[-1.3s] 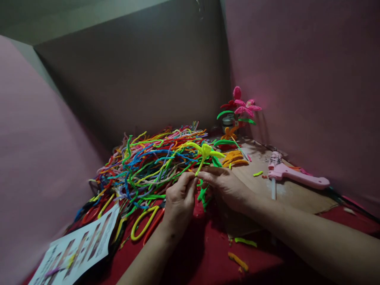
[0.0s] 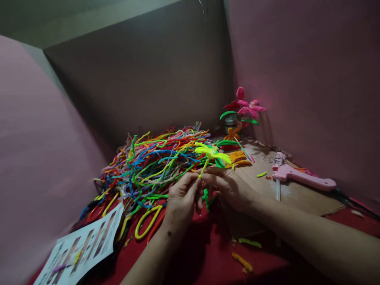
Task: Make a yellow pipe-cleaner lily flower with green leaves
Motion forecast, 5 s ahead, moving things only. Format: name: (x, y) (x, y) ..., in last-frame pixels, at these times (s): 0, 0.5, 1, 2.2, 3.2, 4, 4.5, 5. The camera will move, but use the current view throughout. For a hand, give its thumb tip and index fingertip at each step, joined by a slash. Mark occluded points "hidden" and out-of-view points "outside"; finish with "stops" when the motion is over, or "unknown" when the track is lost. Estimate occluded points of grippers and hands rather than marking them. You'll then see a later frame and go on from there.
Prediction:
left hand: (202, 180)/(205, 183) (201, 182)/(204, 189) (202, 184)/(204, 178) (200, 185)/(201, 175) (203, 182)/(204, 188) stops
right hand: (204, 177)/(197, 179) (204, 182)/(199, 177) (206, 176)/(204, 175) (207, 175)/(205, 172) (205, 182)/(202, 178) (206, 179)/(201, 178) (208, 175)/(202, 174) (206, 177)/(200, 175)

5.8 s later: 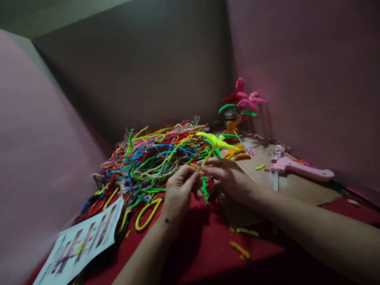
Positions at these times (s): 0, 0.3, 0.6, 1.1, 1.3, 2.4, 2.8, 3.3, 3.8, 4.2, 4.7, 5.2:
yellow pipe-cleaner lily with stem: (216, 144) (214, 143) (219, 142) (218, 144) (212, 140) stops
left hand: (201, 173)/(199, 179) (202, 175)/(203, 182) (199, 170)/(207, 180) (206, 176)/(204, 181) stops
right hand: (203, 169)/(199, 170) (205, 169)/(204, 173) (206, 166)/(203, 171) (205, 166)/(202, 169) (207, 161)/(200, 164) (206, 163)/(199, 167) (205, 164)/(197, 167) (205, 165)/(196, 168) (207, 164)/(198, 167) (206, 167)/(201, 166) stops

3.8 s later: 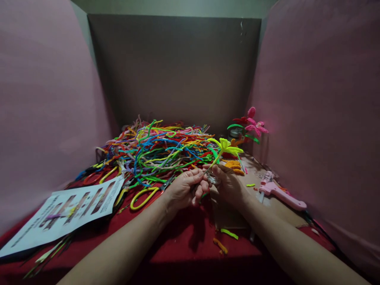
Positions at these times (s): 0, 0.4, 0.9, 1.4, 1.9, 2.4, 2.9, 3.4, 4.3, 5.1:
right hand: (213, 168)/(204, 169) (210, 171)/(207, 169) (210, 172)/(207, 172) (210, 172)/(207, 175) (210, 172)/(206, 175) (210, 172)/(208, 177) (209, 172)/(207, 178) (209, 173)/(208, 178) (209, 173)/(208, 177) (210, 167)/(207, 169)

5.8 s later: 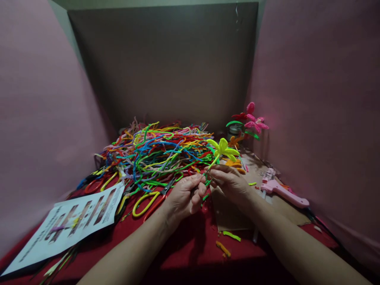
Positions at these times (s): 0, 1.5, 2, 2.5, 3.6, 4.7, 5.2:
yellow pipe-cleaner lily with stem: (221, 150) (224, 154) (222, 154) (217, 147) (233, 142) (234, 145) (260, 131)
left hand: (204, 177)/(203, 185) (205, 179)/(204, 186) (205, 178)/(206, 188) (202, 173)/(207, 183) (222, 176)/(220, 176) (215, 173)/(216, 181) (220, 165)/(217, 167)
right hand: (211, 173)/(210, 171) (209, 175)/(206, 177) (208, 175)/(207, 177) (206, 170)/(205, 172) (222, 163)/(221, 165) (219, 167)/(215, 166) (240, 149)/(234, 148)

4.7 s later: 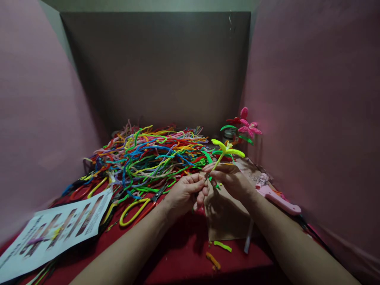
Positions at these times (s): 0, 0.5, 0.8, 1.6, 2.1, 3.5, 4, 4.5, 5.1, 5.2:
yellow pipe-cleaner lily with stem: (226, 151) (252, 137) (253, 139) (233, 150) (221, 152) (223, 155) (221, 153) (217, 152) (218, 148) (220, 148)
green pipe-cleaner leaf: (208, 158) (208, 158) (210, 158) (216, 148) (209, 154) (211, 161) (210, 156) (208, 157) (212, 158) (214, 158)
left hand: (207, 180)/(207, 189) (212, 171)/(210, 173) (222, 171)/(216, 174) (212, 168)/(206, 172) (214, 173)/(206, 179) (211, 177)/(207, 182) (207, 181)/(212, 181) (207, 179)/(210, 182) (212, 179)/(212, 185) (213, 178)/(212, 186)
right hand: (211, 174)/(206, 172) (232, 155)/(226, 154) (233, 155)/(227, 155) (218, 168)/(215, 173) (212, 173)/(218, 182) (210, 176)/(208, 178) (208, 171)/(208, 179) (208, 174)/(207, 179) (213, 177)/(209, 173) (214, 177)/(211, 173)

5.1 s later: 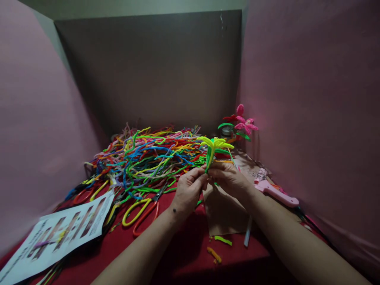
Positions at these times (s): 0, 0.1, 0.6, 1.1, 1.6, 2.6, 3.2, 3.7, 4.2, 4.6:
yellow pipe-cleaner lily with stem: (214, 146) (216, 146) (220, 150) (219, 148) (215, 149) (218, 148) (223, 152) (221, 150) (221, 147) (216, 145)
green pipe-cleaner leaf: (210, 156) (211, 156) (219, 158) (220, 154) (216, 156) (221, 157) (214, 153) (210, 149) (217, 153) (213, 154)
left hand: (210, 176)/(210, 182) (210, 175)/(209, 183) (211, 180)/(209, 185) (206, 179)/(208, 176) (202, 177)/(204, 180) (208, 177)/(206, 183) (209, 177)/(207, 177) (208, 176)/(202, 183) (207, 176)/(207, 177) (204, 173)/(203, 178)

